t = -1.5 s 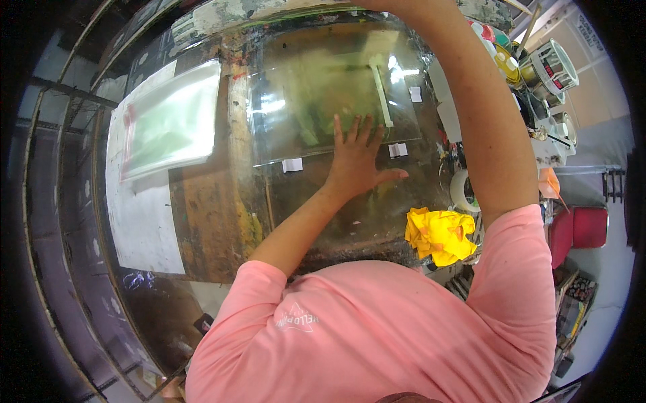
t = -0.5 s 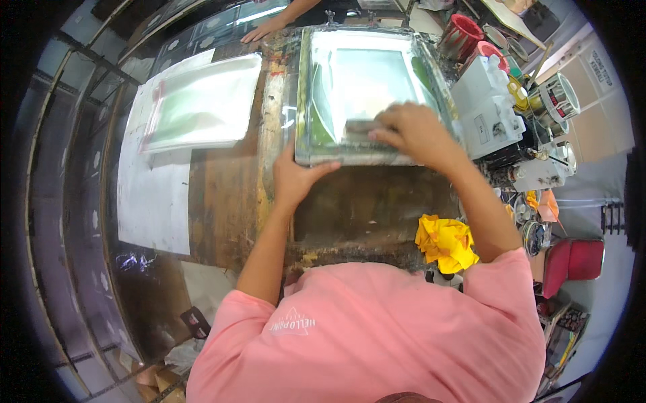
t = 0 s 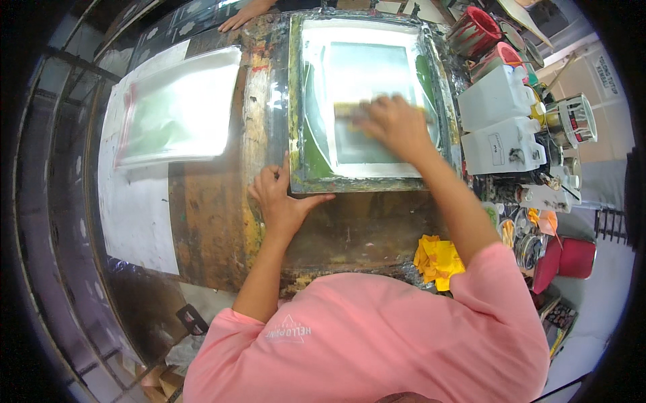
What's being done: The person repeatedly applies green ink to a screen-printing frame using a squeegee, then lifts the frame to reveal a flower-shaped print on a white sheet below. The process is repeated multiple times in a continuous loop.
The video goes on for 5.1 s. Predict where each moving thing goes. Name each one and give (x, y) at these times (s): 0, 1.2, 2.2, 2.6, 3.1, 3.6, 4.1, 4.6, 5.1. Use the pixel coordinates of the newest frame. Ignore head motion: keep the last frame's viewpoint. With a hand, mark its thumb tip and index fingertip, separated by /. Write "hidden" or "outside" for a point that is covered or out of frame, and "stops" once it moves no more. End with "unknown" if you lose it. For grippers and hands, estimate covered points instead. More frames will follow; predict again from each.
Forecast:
screen-printing frame: (367, 103) (408, 119) (377, 11) (341, 42) (352, 37) (414, 22) (422, 37) (408, 31) (407, 51)
wooden squeegee: (376, 112) (420, 143) outside outside outside hidden hidden hidden hidden
clear plastic sheet: hidden (377, 211) (247, 109) (169, 120) (171, 47) hidden hidden hidden hidden
clear plastic sheet: hidden hidden hidden hidden (156, 135) (268, 151) (371, 123) (374, 127) (370, 143)
left hand: (329, 201)/(291, 158) (326, 195)/(262, 141) (188, 140)/(167, 118) (154, 152)/(129, 149) (185, 151)/(177, 152) (351, 177)/(326, 151) (404, 194)/(388, 137) (404, 205)/(390, 149) (365, 155)/(311, 111)
right hand: (362, 128)/(367, 110) (397, 158)/(422, 132) outside outside outside outside outside outside (426, 2)/(449, 2)

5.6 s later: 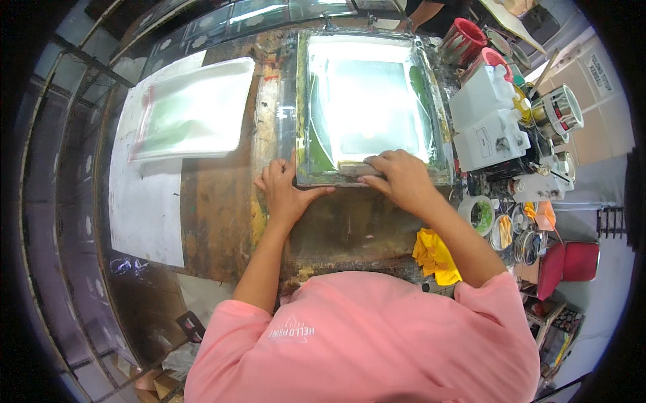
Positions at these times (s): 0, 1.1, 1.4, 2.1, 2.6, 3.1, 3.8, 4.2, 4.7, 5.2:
screen-printing frame: (369, 106) (367, 101) (385, 106) (393, 16) (378, 13) (347, 23) (381, 14) (393, 20) (392, 21) (384, 33)
wooden squeegee: (376, 169) (376, 130) (390, 155) outside outside outside outside hidden hidden hidden
clear plastic sheet: hidden hidden hidden (370, 108) (268, 95) (206, 93) (206, 93) hidden hidden hidden
clear plastic sheet: hidden hidden hidden hidden hidden (181, 121) (204, 112) (354, 112) (372, 114) (370, 126)
left hand: (330, 192)/(296, 154) (329, 188)/(290, 146) (331, 168)/(290, 131) (341, 141)/(311, 115) (215, 118)/(197, 99) (209, 139)/(189, 128) (255, 117)/(249, 118) (408, 183)/(389, 130) (423, 188)/(409, 140) (406, 186)/(392, 149)
right hand: (367, 179)/(371, 163) (359, 138)/(373, 127) (378, 153)/(396, 140) outside outside outside outside outside outside outside

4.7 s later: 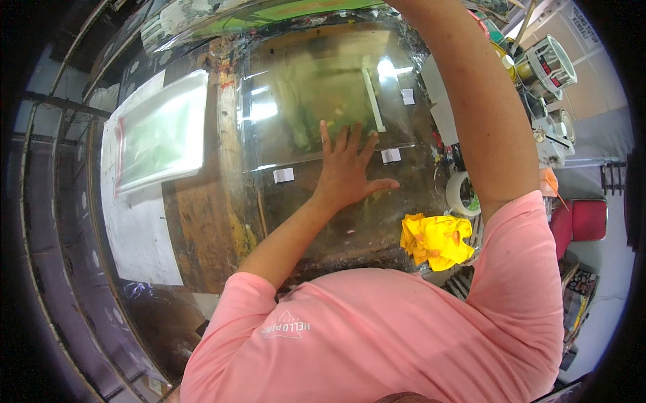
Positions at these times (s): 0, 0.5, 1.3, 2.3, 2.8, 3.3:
screen-printing frame: (293, 10) (279, 31) (319, 98) (306, 114) (258, 52) (214, 5)
wooden squeegee: hidden hidden (331, 118) (332, 177) (263, 1) outside
clear plastic sheet: (325, 113) (319, 130) hidden hidden (303, 125) (269, 107)
left hand: (395, 186)/(373, 134) (369, 190)/(351, 150) (300, 199)/(256, 164) (290, 205)/(241, 171) (296, 199)/(242, 171) (225, 141)/(195, 121)
right hand: outside outside (314, 136)/(316, 116) (317, 184)/(330, 160) (236, 16)/outside outside

